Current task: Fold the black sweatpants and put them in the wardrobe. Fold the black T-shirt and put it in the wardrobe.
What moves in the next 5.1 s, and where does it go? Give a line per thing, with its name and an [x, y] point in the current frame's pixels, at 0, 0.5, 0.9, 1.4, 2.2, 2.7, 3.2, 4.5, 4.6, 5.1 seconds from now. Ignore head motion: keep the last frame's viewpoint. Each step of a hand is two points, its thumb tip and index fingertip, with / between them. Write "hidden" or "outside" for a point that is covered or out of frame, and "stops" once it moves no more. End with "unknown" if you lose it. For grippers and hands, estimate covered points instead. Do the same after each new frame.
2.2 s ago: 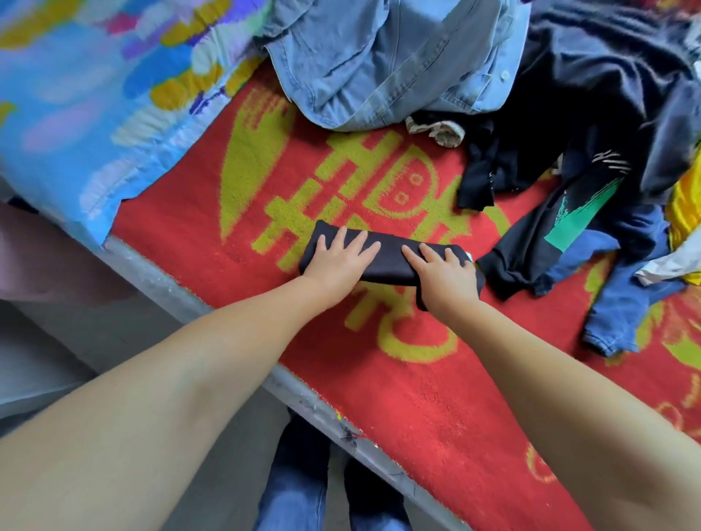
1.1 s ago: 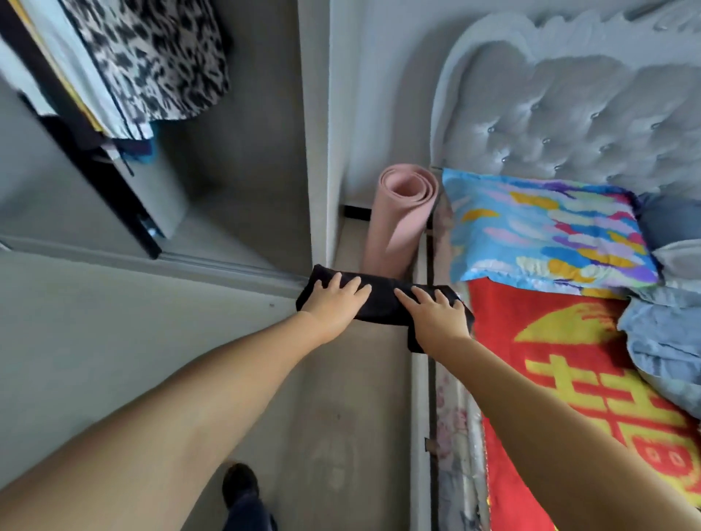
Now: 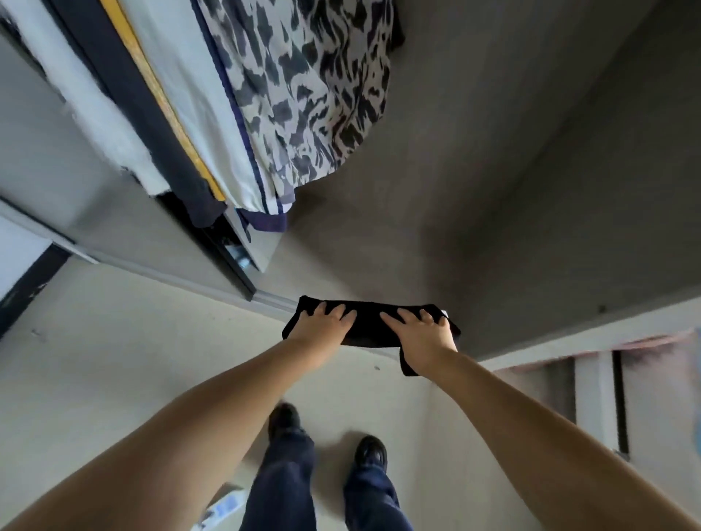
folded black T-shirt: [370, 325] [346, 306] [358, 272] [355, 272] [343, 238] [343, 238] hidden hidden hidden hidden
left hand: [325, 335]/[350, 303] [316, 304]/[337, 291] [336, 270]/[352, 260] [330, 283]/[349, 270] [374, 245]/[372, 245] [433, 232]/[425, 236] [628, 488]/[602, 463] unknown
right hand: [415, 352]/[386, 305] [369, 323]/[359, 296] [373, 286]/[368, 263] [361, 293]/[361, 271] [385, 254]/[396, 258] [450, 256]/[454, 269] outside unknown

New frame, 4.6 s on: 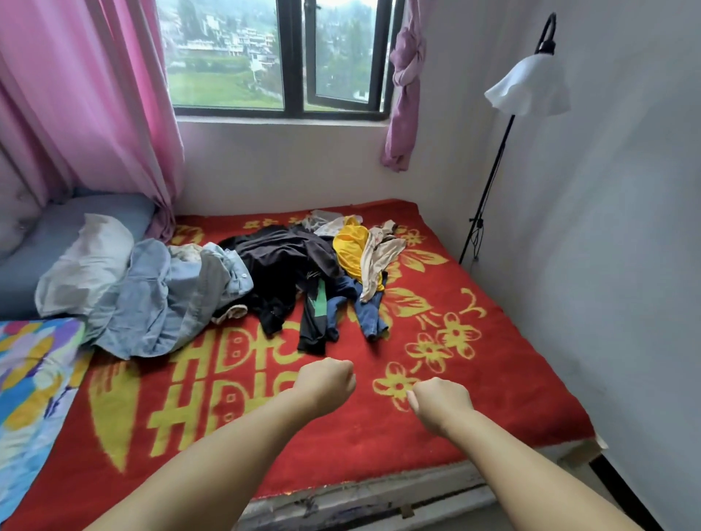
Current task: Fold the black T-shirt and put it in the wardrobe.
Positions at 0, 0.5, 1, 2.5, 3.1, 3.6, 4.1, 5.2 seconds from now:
black sweatshirt with green print: [313, 312] [313, 312] [313, 312] [338, 344] [247, 277] [271, 177] [299, 231] [197, 285]
left hand: [352, 370]/[338, 380] [364, 318]/[357, 327] [329, 333]/[316, 321] [288, 289]/[293, 291] [239, 171]/[247, 170] [231, 160]/[228, 143] [229, 148]/[239, 155] outside/[15, 169]
right hand: [409, 386]/[420, 399] [397, 321]/[404, 332] [349, 332]/[354, 341] [351, 316]/[332, 320] [260, 219]/[257, 219] [278, 75]/[274, 68] [351, 136]/[346, 130] [183, 120]/[199, 126]

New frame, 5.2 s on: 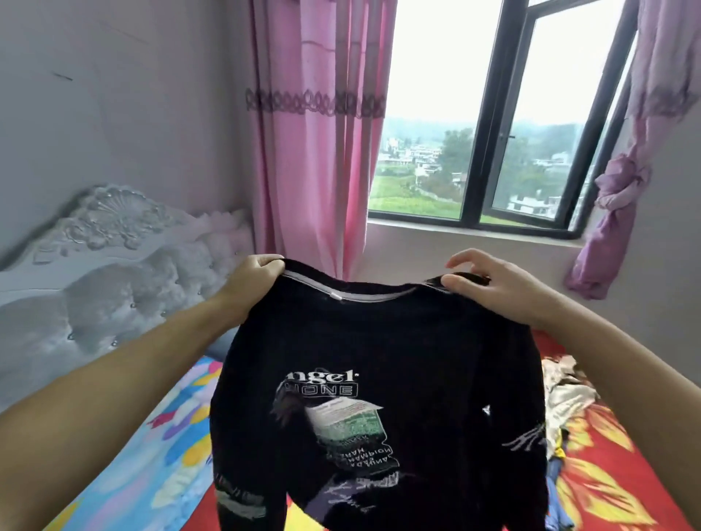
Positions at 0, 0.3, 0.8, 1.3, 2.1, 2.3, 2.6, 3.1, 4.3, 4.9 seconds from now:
black sweatshirt with green print: [378, 411] [347, 424] [380, 402] [420, 405] [416, 394] [407, 395] [440, 389] [418, 363] outside outside
left hand: [281, 270]/[287, 284] [348, 275]/[342, 288] [309, 276]/[303, 294] [422, 254]/[431, 272] [452, 258]/[446, 258] [422, 252]/[417, 252] [390, 272]/[380, 271] [341, 309]/[333, 310] outside outside
right hand: [442, 273]/[442, 270] [424, 350]/[415, 353] [479, 319]/[462, 322] [412, 261]/[405, 282] [481, 370]/[465, 361] [507, 385]/[496, 390] [510, 352]/[507, 349] [483, 398]/[467, 377] outside [454, 489]/[446, 479]

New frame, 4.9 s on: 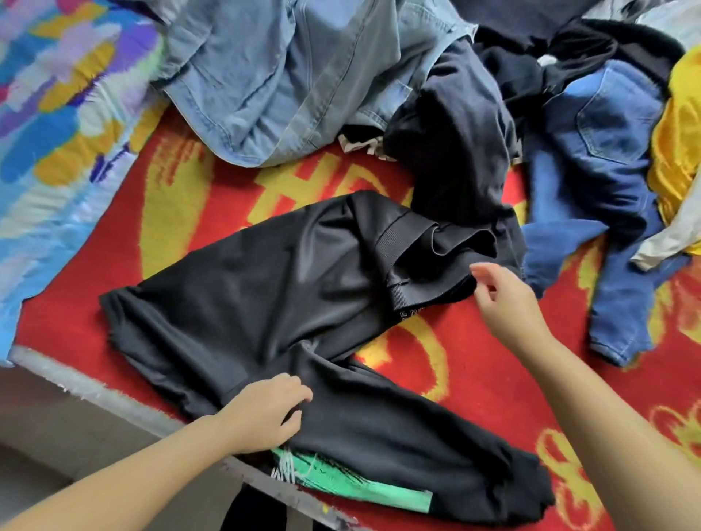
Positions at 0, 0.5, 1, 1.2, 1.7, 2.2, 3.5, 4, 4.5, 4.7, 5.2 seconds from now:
black sweatshirt with green print: [301, 334] [291, 289] [296, 262] [309, 280] [311, 300] [305, 326] [303, 289] [263, 365] [313, 323] [315, 318] [289, 392]
dark charcoal garment: [460, 142] [467, 134] [500, 163] stops
left hand: [300, 415]/[310, 400] [409, 254]/[408, 254] [416, 201]/[421, 195] [392, 269]/[387, 243] [358, 389]/[374, 348] [249, 445]/[290, 398] [181, 315]/[185, 317] [112, 369]/[106, 377] [216, 366]/[267, 334] [201, 354]/[255, 351] [213, 413]/[213, 426]
right hand: [480, 290]/[473, 269] [453, 205]/[433, 171] [452, 183]/[468, 160] [465, 215]/[499, 191] [473, 298]/[484, 264] [483, 462]/[484, 458] [244, 383]/[245, 327] [204, 490]/[201, 431] [260, 432]/[297, 384] [279, 438]/[285, 379] [335, 502]/[309, 479]

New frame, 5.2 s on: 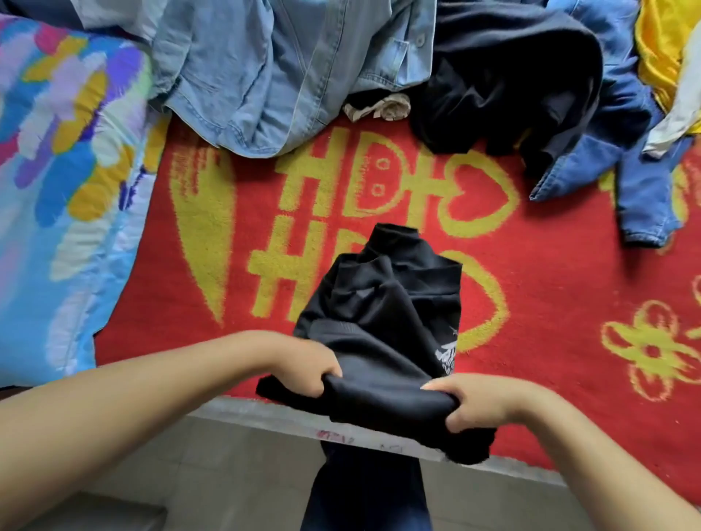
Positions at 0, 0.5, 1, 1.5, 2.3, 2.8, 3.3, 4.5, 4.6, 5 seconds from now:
black sweatshirt with green print: [378, 345] [406, 297] [399, 300] [392, 301] [397, 283] [213, 295] outside outside outside outside
left hand: [315, 381]/[319, 391] [362, 249]/[349, 216] [314, 291]/[294, 284] [279, 305]/[274, 319] [349, 313]/[380, 283] [181, 302]/[219, 229] outside outside outside outside
right hand: [452, 424]/[420, 414] [460, 262]/[477, 236] [453, 319]/[478, 286] [475, 357]/[481, 367] [427, 328]/[401, 288] [313, 292]/[249, 228] outside outside outside outside

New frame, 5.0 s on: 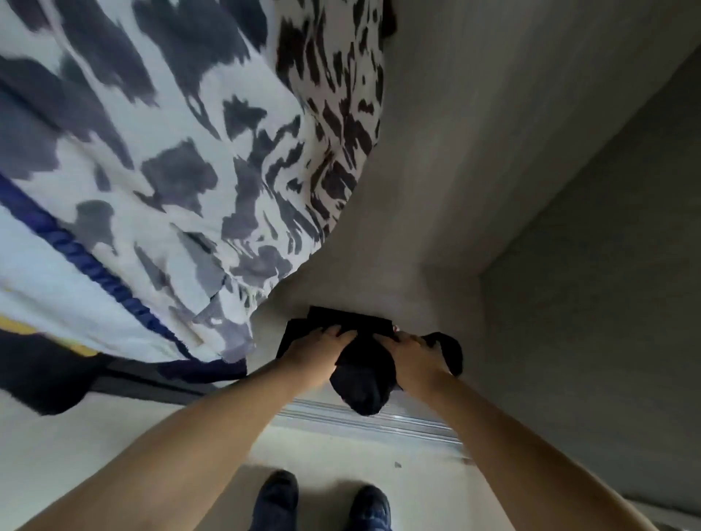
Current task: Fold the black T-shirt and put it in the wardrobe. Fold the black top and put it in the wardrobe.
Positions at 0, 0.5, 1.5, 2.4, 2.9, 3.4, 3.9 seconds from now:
black sweatshirt with green print: [367, 367] [356, 334] [362, 305] hidden hidden hidden hidden
left hand: [331, 357]/[355, 326] [331, 343]/[349, 321] [504, 294]/[491, 296] unknown
right hand: [390, 375]/[374, 330] [369, 353]/[361, 324] [533, 323]/[531, 326] unknown

